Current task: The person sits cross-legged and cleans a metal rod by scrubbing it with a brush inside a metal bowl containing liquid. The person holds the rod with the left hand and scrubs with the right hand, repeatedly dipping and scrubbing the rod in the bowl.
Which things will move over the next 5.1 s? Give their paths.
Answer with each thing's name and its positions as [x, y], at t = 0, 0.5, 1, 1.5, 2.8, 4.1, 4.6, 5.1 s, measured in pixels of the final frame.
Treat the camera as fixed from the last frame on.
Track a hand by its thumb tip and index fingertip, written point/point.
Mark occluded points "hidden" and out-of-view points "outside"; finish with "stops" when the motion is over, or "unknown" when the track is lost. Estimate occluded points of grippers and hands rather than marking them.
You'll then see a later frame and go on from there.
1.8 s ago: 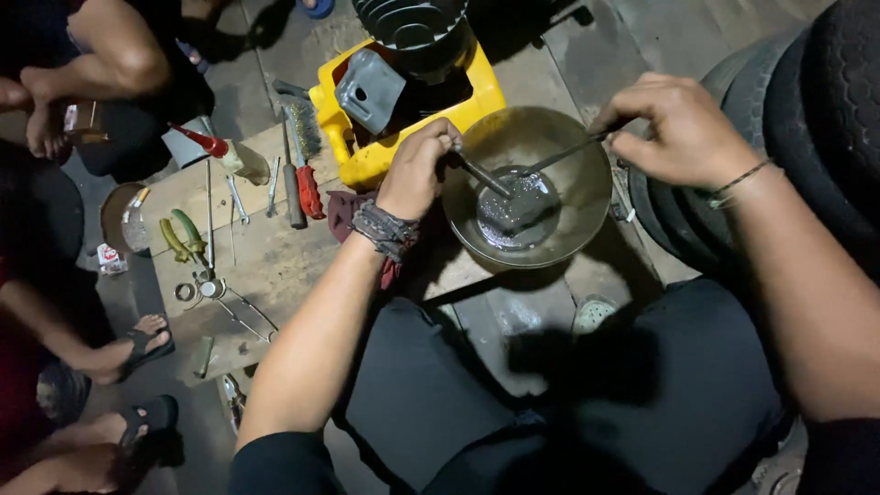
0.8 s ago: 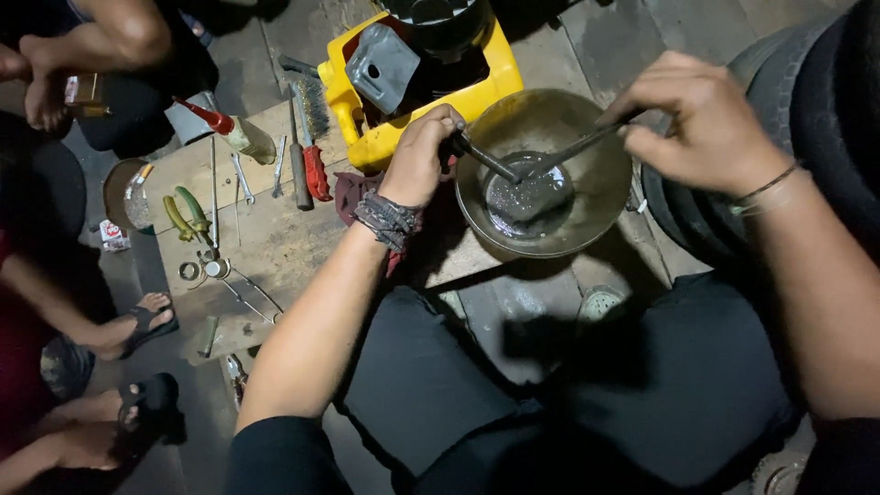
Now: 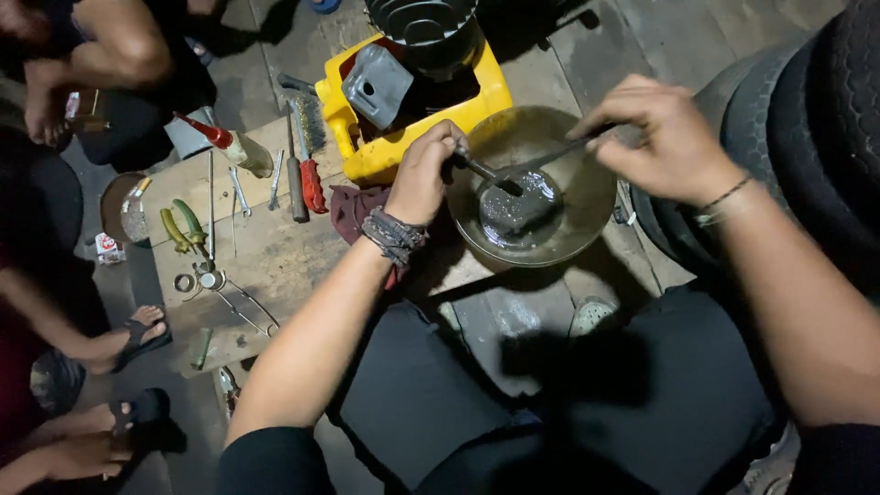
T-shaped metal rod: [484, 170] [492, 174] [503, 191] stops
left hand: [444, 141]/[461, 152] [459, 140]/[464, 159] [467, 154]/[478, 154] [470, 156]/[478, 173] [470, 155]/[484, 167] [466, 153]/[480, 168] [469, 150]/[480, 168] [461, 149]/[477, 164]
right hand: [596, 141]/[575, 135] [587, 138]/[567, 133] [619, 122]/[600, 116] [614, 126]/[591, 121] [589, 141]/[570, 133] [590, 150]/[564, 148] [601, 137]/[580, 133] [620, 124]/[596, 118]

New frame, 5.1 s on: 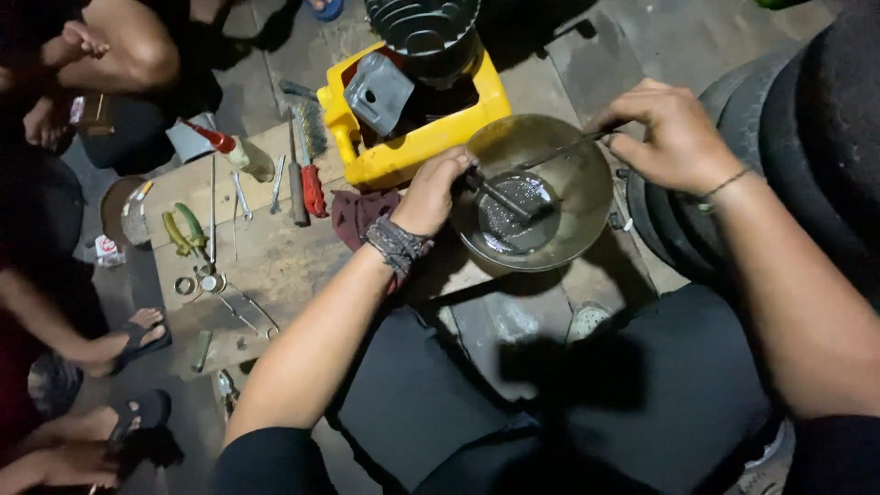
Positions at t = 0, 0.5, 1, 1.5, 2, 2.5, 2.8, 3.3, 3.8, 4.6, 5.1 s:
T-shaped metal rod: [500, 198] [498, 203] [484, 185] [472, 190] [474, 190] [487, 187] [498, 194] [498, 199] [508, 191] [509, 200] [511, 202]
black long-handled brush: [564, 151] [565, 156] [558, 181] [544, 198] [547, 196] [585, 147] [560, 151] [555, 148] [548, 158] [564, 155] [546, 168]
left hand: [461, 157]/[476, 172] [464, 164]/[473, 181] [438, 145]/[455, 162] [435, 153]/[446, 170] [434, 153]/[440, 170] [450, 150]/[454, 170] [460, 153]/[468, 173] [462, 158]/[474, 176] [471, 156]/[479, 176] [479, 159]/[470, 206] [482, 162]/[472, 208]
right hand: [616, 135]/[593, 128] [609, 147]/[589, 134] [578, 181]/[576, 168] [552, 192]/[564, 197] [576, 189]/[579, 190] [617, 140]/[604, 133] [593, 146]/[572, 135] [599, 134]/[581, 129] [605, 147]/[573, 142] [605, 150]/[571, 144] [590, 162]/[558, 151]

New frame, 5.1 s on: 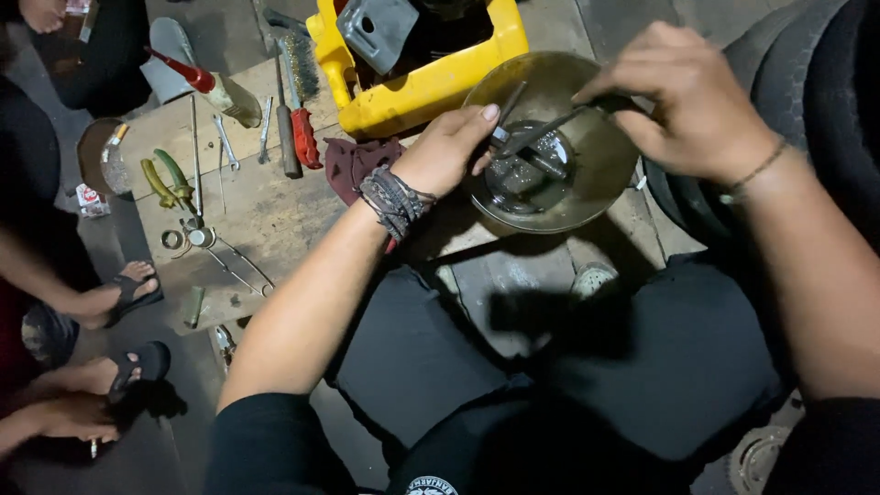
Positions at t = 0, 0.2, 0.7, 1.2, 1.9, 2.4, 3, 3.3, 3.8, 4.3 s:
T-shaped metal rod: [528, 155] [525, 154] [516, 148] [519, 150] [509, 144] [503, 139] [503, 131] stops
black long-handled brush: [569, 117] [594, 87] [588, 87] [581, 103] [604, 73] [595, 84] [583, 98] [580, 109] [578, 103] [593, 94]
left hand: [498, 106]/[483, 162] [491, 107]/[475, 160] [473, 103]/[483, 121] [481, 101]/[488, 118] [476, 93]/[481, 112] [466, 88]/[477, 110] [468, 83]/[477, 106] [465, 85]/[476, 106] [460, 84]/[464, 102] [454, 84]/[458, 108]
right hand: [620, 110]/[585, 96] [651, 81]/[618, 69] [657, 81]/[628, 68] [641, 90]/[608, 84] [668, 71]/[675, 70] [634, 78]/[622, 65] [629, 93]/[592, 80] [613, 105]/[587, 97] [621, 100]/[589, 86] [645, 95]/[622, 70]

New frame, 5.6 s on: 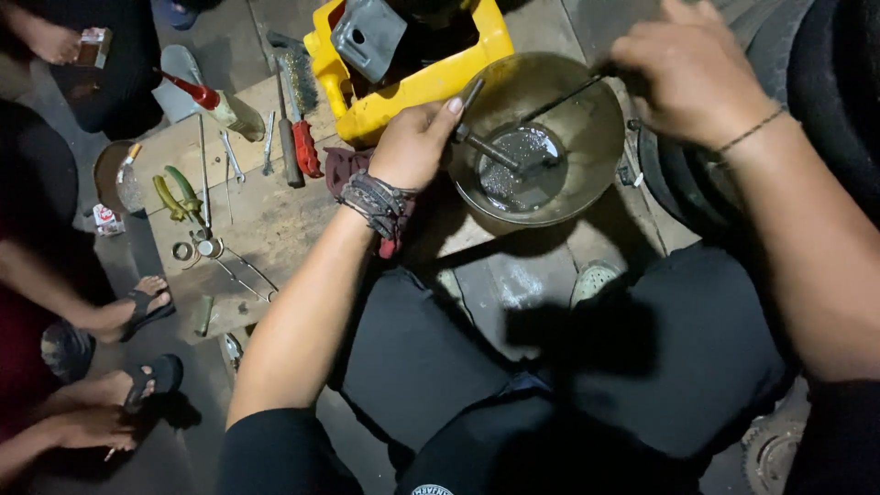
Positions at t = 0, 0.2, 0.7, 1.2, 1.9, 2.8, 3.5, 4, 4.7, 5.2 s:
T-shaped metal rod: [487, 148] [484, 149] [484, 146] [491, 153] [501, 160] [502, 152] [501, 149] [492, 154] stops
black long-handled brush: [577, 91] [552, 124] [528, 130] [547, 103] [533, 125] [553, 114] [555, 103] [533, 134] [573, 82] [573, 94]
left hand: [458, 100]/[437, 142] [460, 99]/[433, 140] [464, 96]/[434, 139] [468, 98]/[455, 154] [480, 102]/[455, 172] [473, 98]/[463, 151] [469, 97]/[463, 144] [474, 100]/[465, 153] [472, 102]/[462, 150] [467, 100]/[461, 142]
right hand: [627, 92]/[611, 68] [603, 126]/[566, 96] [573, 127]/[548, 106] [605, 77]/[577, 77] [587, 123]/[548, 99] [598, 106]/[561, 94] [620, 91]/[579, 80] [556, 127]/[550, 105] [642, 72]/[624, 64] [629, 89]/[589, 77]

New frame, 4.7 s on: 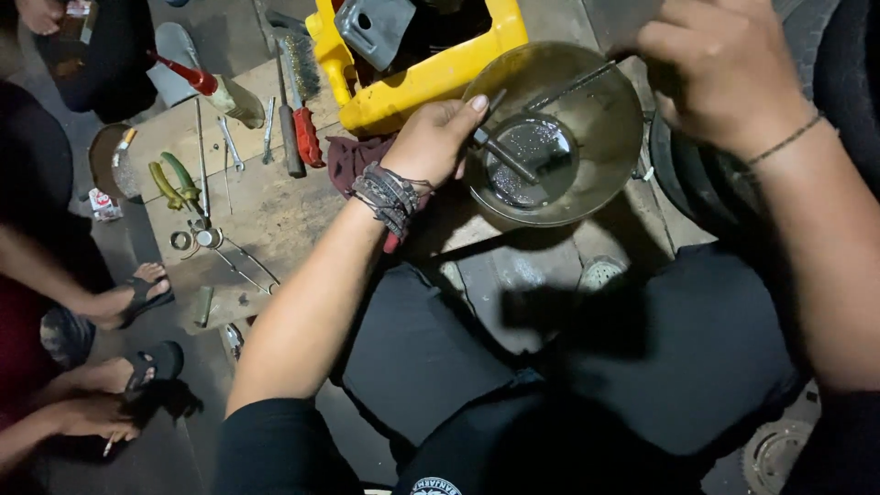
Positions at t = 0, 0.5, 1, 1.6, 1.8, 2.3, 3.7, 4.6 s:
T-shaped metal rod: [505, 157] [505, 152] [503, 152] [491, 146] [494, 144] [499, 147] [484, 131] [489, 142]
black long-handled brush: [591, 76] [590, 89] [569, 123] [583, 94] [578, 98] [560, 121] [607, 89] [593, 77]
left hand: [484, 96]/[472, 146] [479, 94]/[471, 138] [479, 93]/[468, 145] [464, 81]/[461, 138] [467, 82]/[460, 141] [471, 88]/[473, 140] [448, 77]/[450, 134] [457, 86]/[452, 140]
right hand: [665, 67]/[647, 59] [650, 85]/[608, 71] [622, 119]/[588, 96] [648, 82]/[625, 70] [643, 103]/[612, 66] [619, 108]/[580, 93] [698, 85]/[634, 63] [661, 86]/[642, 58]

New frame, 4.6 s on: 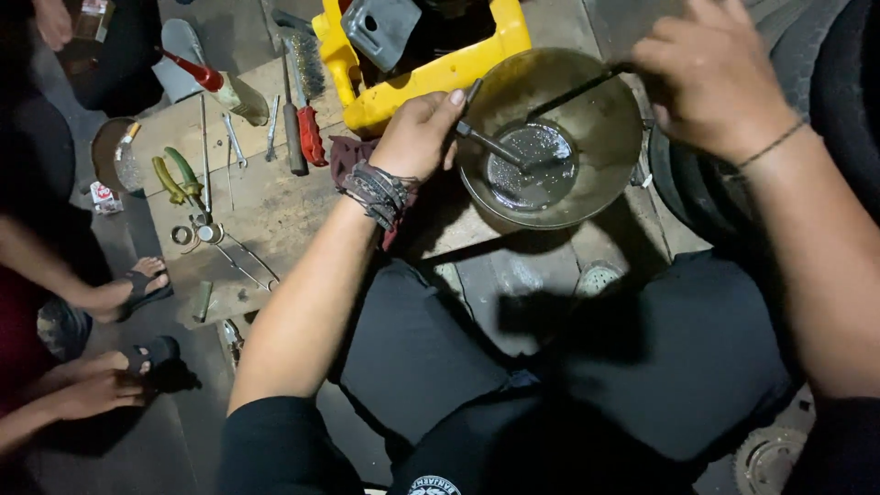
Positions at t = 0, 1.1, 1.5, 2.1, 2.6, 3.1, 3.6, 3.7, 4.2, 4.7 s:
T-shaped metal rod: [491, 144] [526, 124] [524, 127] [522, 122] [522, 131] [520, 129] [514, 124] [513, 117] [513, 115] [516, 123]
black long-handled brush: [594, 83] [605, 83] [613, 77] [614, 81] [629, 71] [641, 61] [623, 83] [611, 89] [628, 68] [638, 61]
left hand: [461, 88]/[454, 141] [486, 112]/[494, 112] [481, 124]/[504, 116] [473, 125]/[497, 98] [467, 129]/[496, 105] [464, 128]/[494, 103] [462, 127]/[491, 102] [463, 121]/[487, 98] [464, 119]/[484, 103] [462, 124]/[487, 106]
right hand: [660, 93]/[642, 66] [656, 79]/[614, 67] [666, 70]/[638, 59] [668, 89]/[630, 65] [698, 75]/[648, 54] [718, 60]/[668, 47] [679, 85]/[645, 65] [660, 96]/[627, 75] [678, 74]/[648, 56] [683, 61]/[658, 47]

